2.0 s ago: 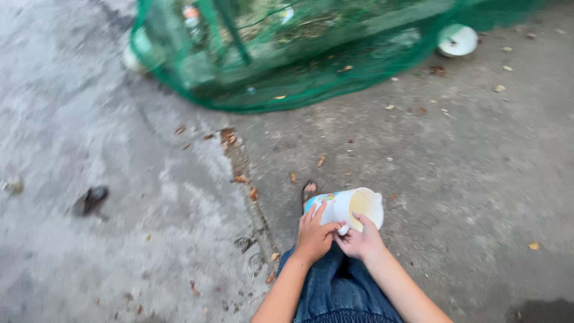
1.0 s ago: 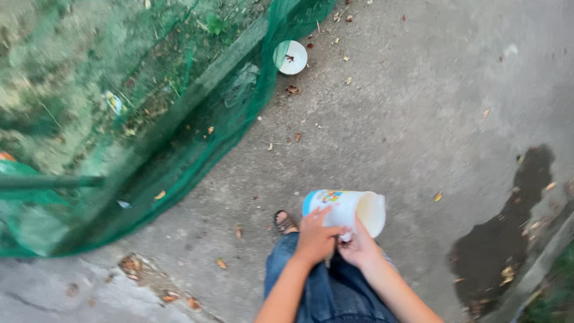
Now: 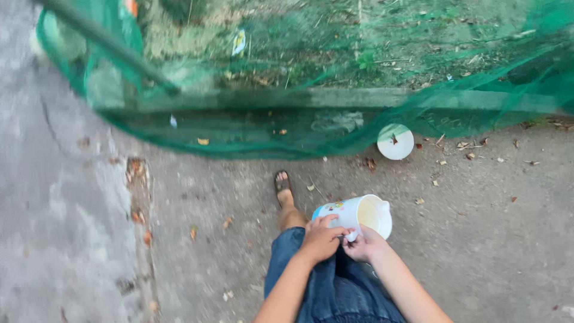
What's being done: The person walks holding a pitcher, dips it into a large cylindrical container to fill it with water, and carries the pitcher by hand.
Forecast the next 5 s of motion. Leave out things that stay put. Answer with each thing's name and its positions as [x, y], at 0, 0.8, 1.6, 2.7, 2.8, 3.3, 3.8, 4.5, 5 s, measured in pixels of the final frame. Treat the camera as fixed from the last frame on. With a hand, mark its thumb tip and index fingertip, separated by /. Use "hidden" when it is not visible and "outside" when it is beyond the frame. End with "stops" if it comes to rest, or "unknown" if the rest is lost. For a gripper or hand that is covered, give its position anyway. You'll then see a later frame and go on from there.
white plastic pitcher with blue base: [352, 218] [300, 145] [323, 75] [311, 35] [293, 6] outside outside [231, 6] [227, 22]
left hand: [336, 240]/[349, 235] [289, 158]/[300, 156] [270, 49]/[278, 43] [221, 24]/[227, 34] [209, 7]/[221, 22] outside [212, 30]/[230, 32] [219, 34]/[236, 37] [224, 44]/[238, 52]
right hand: [355, 225]/[350, 228] [320, 153]/[310, 162] [347, 73]/[337, 85] [358, 15]/[350, 25] outside outside [209, 6]/[212, 9] [219, 10]/[229, 19] [223, 8]/[233, 27]

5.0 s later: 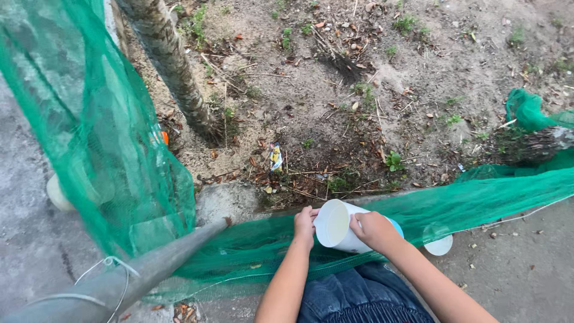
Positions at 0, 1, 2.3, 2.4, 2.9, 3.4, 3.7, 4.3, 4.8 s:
white plastic pitcher with blue base: [353, 227] [364, 224] [359, 214] [373, 208] [389, 216] [372, 213] [376, 213] [372, 204] [374, 217]
left hand: [309, 207]/[322, 210] [305, 205]/[320, 205] [298, 193]/[314, 189] [299, 191]/[314, 191] [322, 191]/[324, 178] [295, 190]/[310, 184] [307, 194]/[320, 196] [310, 199]/[320, 206] [310, 198]/[329, 206]
right hand: [350, 218]/[356, 227] [337, 229]/[347, 237] [386, 203]/[378, 208] [403, 201]/[398, 209] [413, 211]/[408, 219] [387, 220]/[387, 229] [365, 232]/[380, 229] [359, 240]/[368, 236] [359, 251]/[370, 249]

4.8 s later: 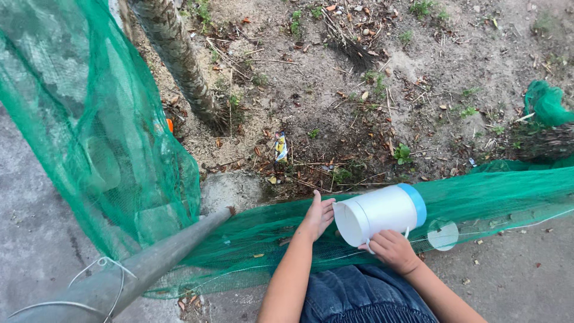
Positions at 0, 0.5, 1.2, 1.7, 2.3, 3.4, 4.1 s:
white plastic pitcher with blue base: [379, 214] [364, 212] [361, 216] [353, 220] [351, 228] [338, 205] [296, 213]
left hand: [315, 191]/[333, 200] [317, 190]/[327, 193] [314, 190]/[322, 197] [354, 177]/[348, 193] [315, 210]/[307, 178] [344, 221]/[347, 224] [328, 210]/[315, 209]
right hand: [363, 248]/[374, 247] [358, 235]/[367, 225] [336, 243]/[346, 233] [359, 229]/[361, 235] [356, 231]/[362, 240] [354, 252]/[345, 222] [386, 206]/[369, 205]

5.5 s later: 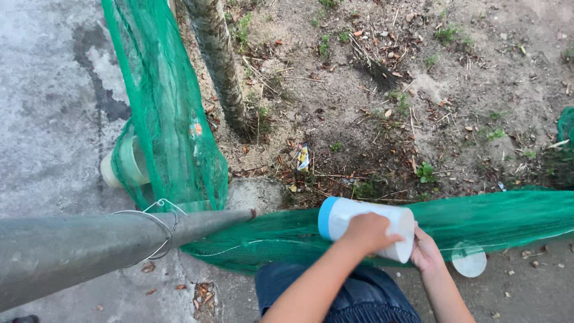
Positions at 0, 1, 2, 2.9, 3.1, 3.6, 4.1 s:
white plastic pitcher with blue base: [366, 228] [336, 212] [320, 191] [392, 233] [434, 251] [358, 305] outside
left hand: [403, 240]/[383, 233] [359, 222]/[346, 215] [365, 207]/[347, 204] [388, 261]/[387, 277] [436, 281]/[431, 295] [360, 299]/[363, 303] outside
right hand: [412, 222]/[400, 216] [420, 181]/[409, 178] [423, 188]/[434, 155] [422, 222]/[421, 224] [414, 217]/[416, 215] [419, 213]/[421, 203] [339, 303]/[328, 275]

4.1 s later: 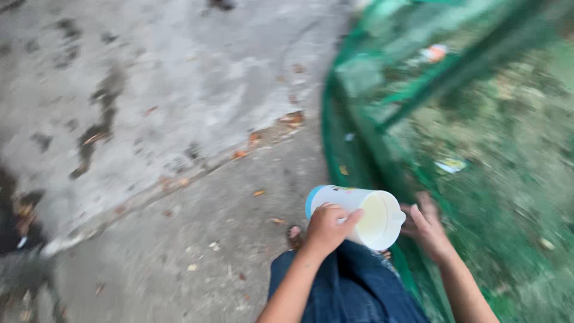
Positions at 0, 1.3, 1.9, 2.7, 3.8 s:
white plastic pitcher with blue base: [354, 214] [173, 195] [122, 178] [30, 133] outside
left hand: [357, 215]/[349, 221] [162, 212]/[167, 219] [96, 193]/[102, 202] [1, 144]/[15, 155] outside
right hand: [414, 208]/[419, 196] [185, 181]/[190, 182] [142, 167]/[152, 168] [51, 122]/[63, 125] outside

